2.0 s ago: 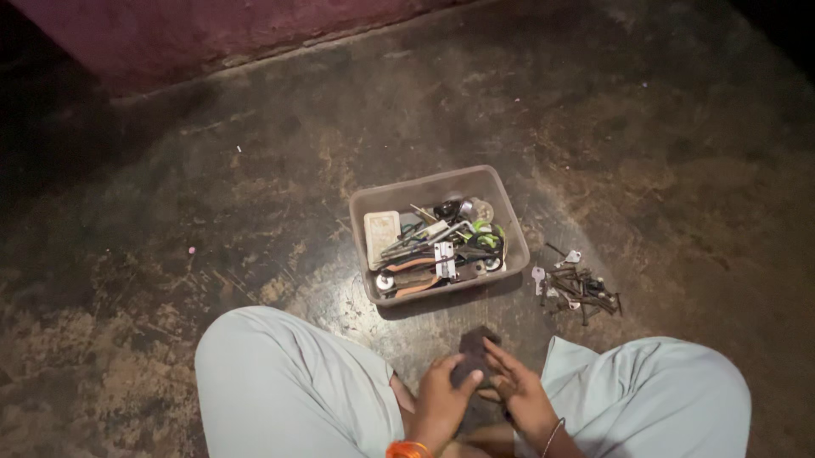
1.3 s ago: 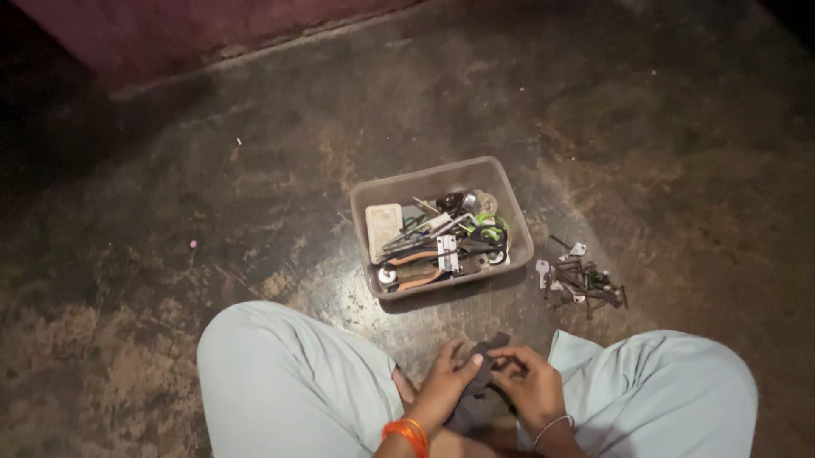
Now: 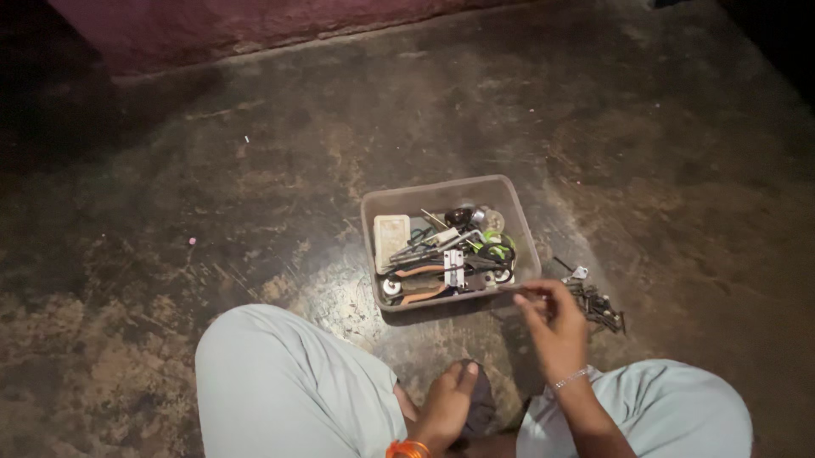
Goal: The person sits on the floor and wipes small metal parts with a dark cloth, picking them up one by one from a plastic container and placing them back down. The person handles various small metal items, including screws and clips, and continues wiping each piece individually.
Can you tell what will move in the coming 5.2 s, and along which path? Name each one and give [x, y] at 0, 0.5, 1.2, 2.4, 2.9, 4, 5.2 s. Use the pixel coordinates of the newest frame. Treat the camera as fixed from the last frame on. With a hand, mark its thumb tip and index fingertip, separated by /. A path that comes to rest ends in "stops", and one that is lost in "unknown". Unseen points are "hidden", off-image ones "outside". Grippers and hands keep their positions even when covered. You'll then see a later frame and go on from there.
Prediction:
dark cloth: [480, 398] [457, 363] [457, 363] [448, 378] [455, 366] [470, 374] [477, 382]
rusty screw: hidden hidden [560, 306] [466, 386] [505, 368] [503, 369] [483, 370]
left hand: [472, 367]/[470, 368] [423, 346]/[442, 346] [424, 337]/[444, 335] [426, 343]/[440, 354] [450, 346]/[456, 349] [471, 360]/[461, 373] [471, 358]/[476, 367]
right hand: [521, 303]/[529, 287] [553, 318]/[558, 303] [559, 306]/[565, 312] [477, 394]/[482, 387] [524, 364]/[520, 353] [517, 366]/[512, 365] [490, 387]/[484, 373]

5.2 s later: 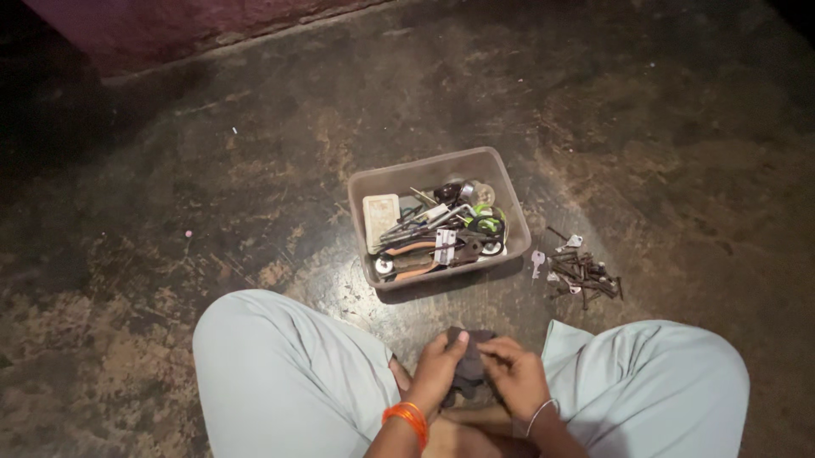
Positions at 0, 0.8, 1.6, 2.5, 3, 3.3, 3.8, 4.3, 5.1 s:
dark cloth: [470, 356] [487, 380] [480, 372] [468, 348] [467, 335] [471, 348] [461, 355] [469, 348] [475, 356]
rusty screw: [476, 345] hidden [499, 258] hidden hidden hidden hidden hidden hidden
round-headed silver key: [537, 261] [537, 261] hidden hidden [535, 280] [523, 291] [502, 310] [480, 330] [480, 339]
left hand: [464, 333]/[470, 342] [481, 367]/[478, 351] [482, 351]/[471, 351] [443, 318]/[441, 319] [442, 311]/[446, 313] [481, 335]/[472, 315] [454, 331]/[450, 327] [477, 343]/[468, 325] [478, 342]/[477, 341]
right hand: [484, 361]/[477, 347] [495, 347]/[489, 337] [506, 267]/[506, 257] [535, 279]/[546, 243] [536, 280]/[542, 273] [491, 341]/[484, 329] [480, 361]/[476, 338] [491, 345]/[473, 336] [492, 359]/[490, 337]

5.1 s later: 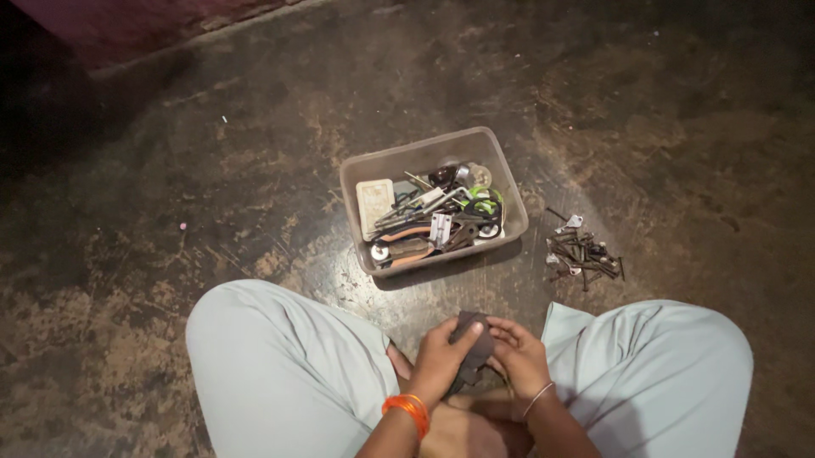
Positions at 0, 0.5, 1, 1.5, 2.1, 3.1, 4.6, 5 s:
dark cloth: [474, 345] [459, 352] [461, 346] [466, 360] [469, 343] [471, 339] [472, 356] [476, 353]
round-headed silver key: [480, 327] [480, 333] [491, 324] [474, 327] hidden hidden [479, 322] [495, 298]
left hand: [477, 331]/[476, 329] [462, 323]/[460, 330] [440, 312]/[444, 318] [467, 325]/[461, 337] [475, 328]/[463, 319] [458, 314]/[459, 320] [483, 330]/[474, 336] [488, 345]/[478, 338]
right hand: [492, 347]/[490, 325] [483, 343]/[480, 334] [510, 322]/[500, 324] [482, 335]/[476, 333] [480, 345]/[480, 324] [491, 336]/[499, 316] [490, 331]/[480, 326] [499, 304]/[491, 305]

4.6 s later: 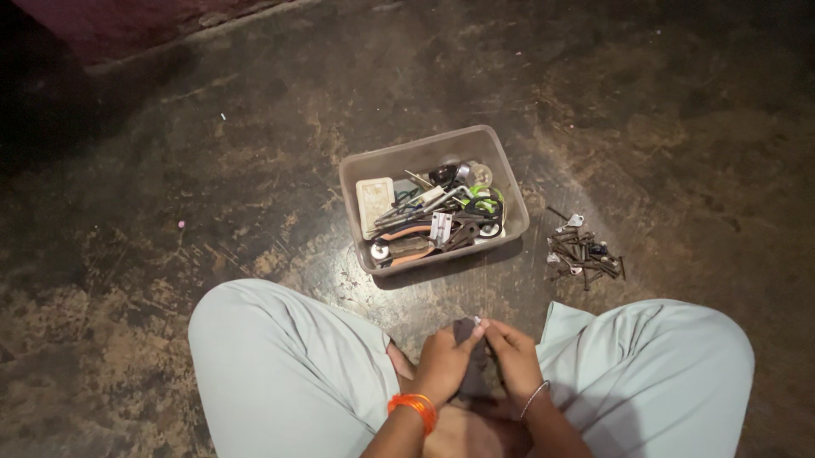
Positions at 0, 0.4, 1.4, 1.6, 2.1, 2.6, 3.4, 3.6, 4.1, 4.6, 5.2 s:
dark cloth: [471, 355] [475, 351] [469, 345] [466, 342] [466, 337] [466, 337] [466, 338] [465, 339] [474, 325] [474, 347] [452, 336]
round-headed silver key: [478, 321] [494, 297] [456, 234] stops
angular-headed silver key: [574, 220] [574, 220] [574, 220] [574, 220] [574, 220] hidden hidden hidden [522, 283] [480, 316] hidden
left hand: [482, 328]/[473, 334] [487, 343]/[476, 336] [475, 324]/[462, 320] [474, 322]/[459, 322] [470, 312]/[463, 318] [468, 314]/[462, 319] [469, 313]/[460, 318] [468, 315]/[462, 320] [456, 295]/[458, 297] [475, 323]/[468, 318] [424, 308]/[432, 308]
right hand: [489, 329]/[479, 325] [498, 302]/[489, 303] [587, 252]/[619, 241] [583, 234]/[604, 223] [565, 225]/[582, 208] [583, 226]/[573, 226] [573, 217]/[563, 209] [570, 223]/[557, 216] [538, 280]/[535, 270] [495, 325]/[492, 303] [522, 313]/[514, 301]

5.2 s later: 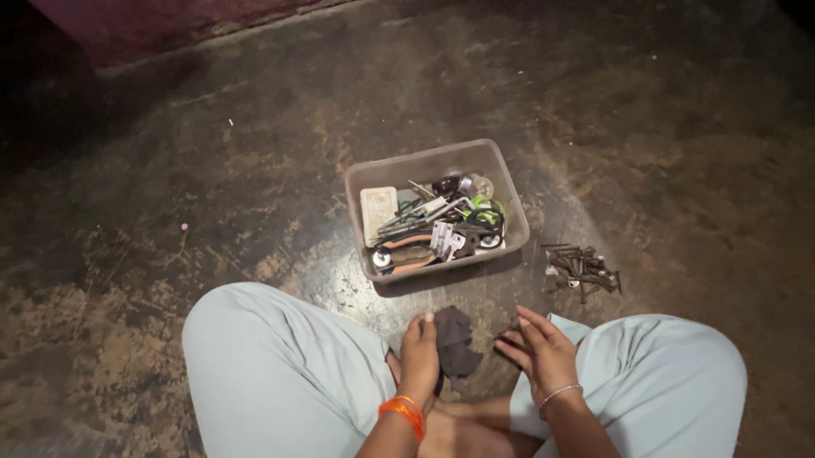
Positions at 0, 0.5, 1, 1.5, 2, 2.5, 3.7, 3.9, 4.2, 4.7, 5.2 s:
dark cloth: [453, 342] [470, 350] [465, 358] [468, 350] [443, 347] [461, 353] [463, 341] [464, 339] [463, 335] [460, 333] [457, 330]
angular-headed silver key: hidden hidden hidden hidden [470, 344] hidden [457, 251] stops
small metal clip: [551, 270] [551, 270] [551, 270] [551, 270] [551, 270] [551, 270] [551, 270] [551, 270] [545, 275] [533, 284] [494, 315]
left hand: [427, 313]/[434, 314] [484, 342]/[475, 329] [463, 323]/[456, 334] [479, 334]/[473, 330] [429, 309]/[435, 314] [455, 323]/[453, 332] [445, 307]/[451, 313] [445, 304]/[455, 312] [443, 302]/[456, 310] [441, 304]/[450, 307] [449, 310]/[448, 302]
right hand: [524, 322]/[517, 309] [486, 349]/[484, 334] [479, 349]/[491, 320] [490, 344]/[500, 322] [484, 344]/[496, 323] [472, 350]/[480, 336] [560, 280]/[552, 258] [584, 248]/[583, 237] [554, 254]/[568, 248] [537, 307]/[534, 285] [493, 326]/[507, 306]

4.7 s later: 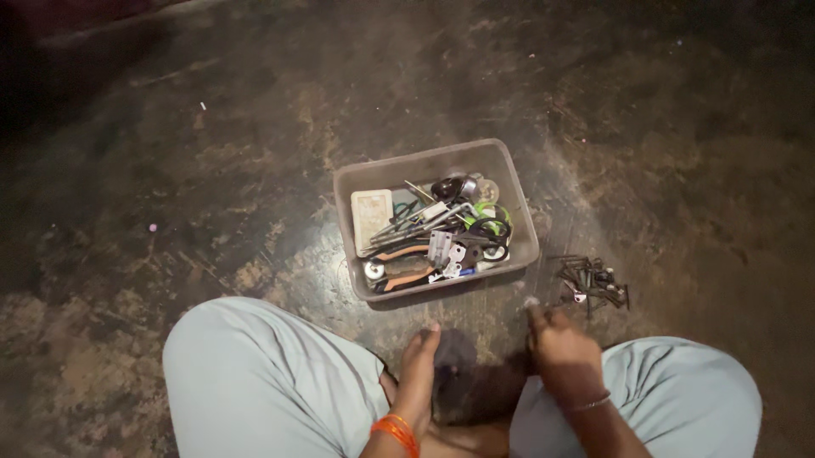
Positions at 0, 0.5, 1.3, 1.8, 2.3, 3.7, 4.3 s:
dark cloth: [452, 359] [448, 358] [469, 371] [467, 371] [445, 366] [477, 383] [466, 380]
small metal clip: [531, 303] [489, 340] [489, 354] [489, 364] [463, 369] hidden hidden
left hand: [432, 328]/[441, 328] [441, 337]/[440, 326] [480, 377]/[475, 360] [476, 383]/[475, 369] [455, 362]/[448, 350] [479, 386]/[478, 373] [471, 381]/[476, 371]
right hand: [536, 334]/[532, 309] [488, 358]/[504, 335] [492, 367]/[477, 351] [491, 371]/[474, 362] [483, 391]/[467, 378] [494, 374]/[486, 360] [489, 381]/[485, 364]

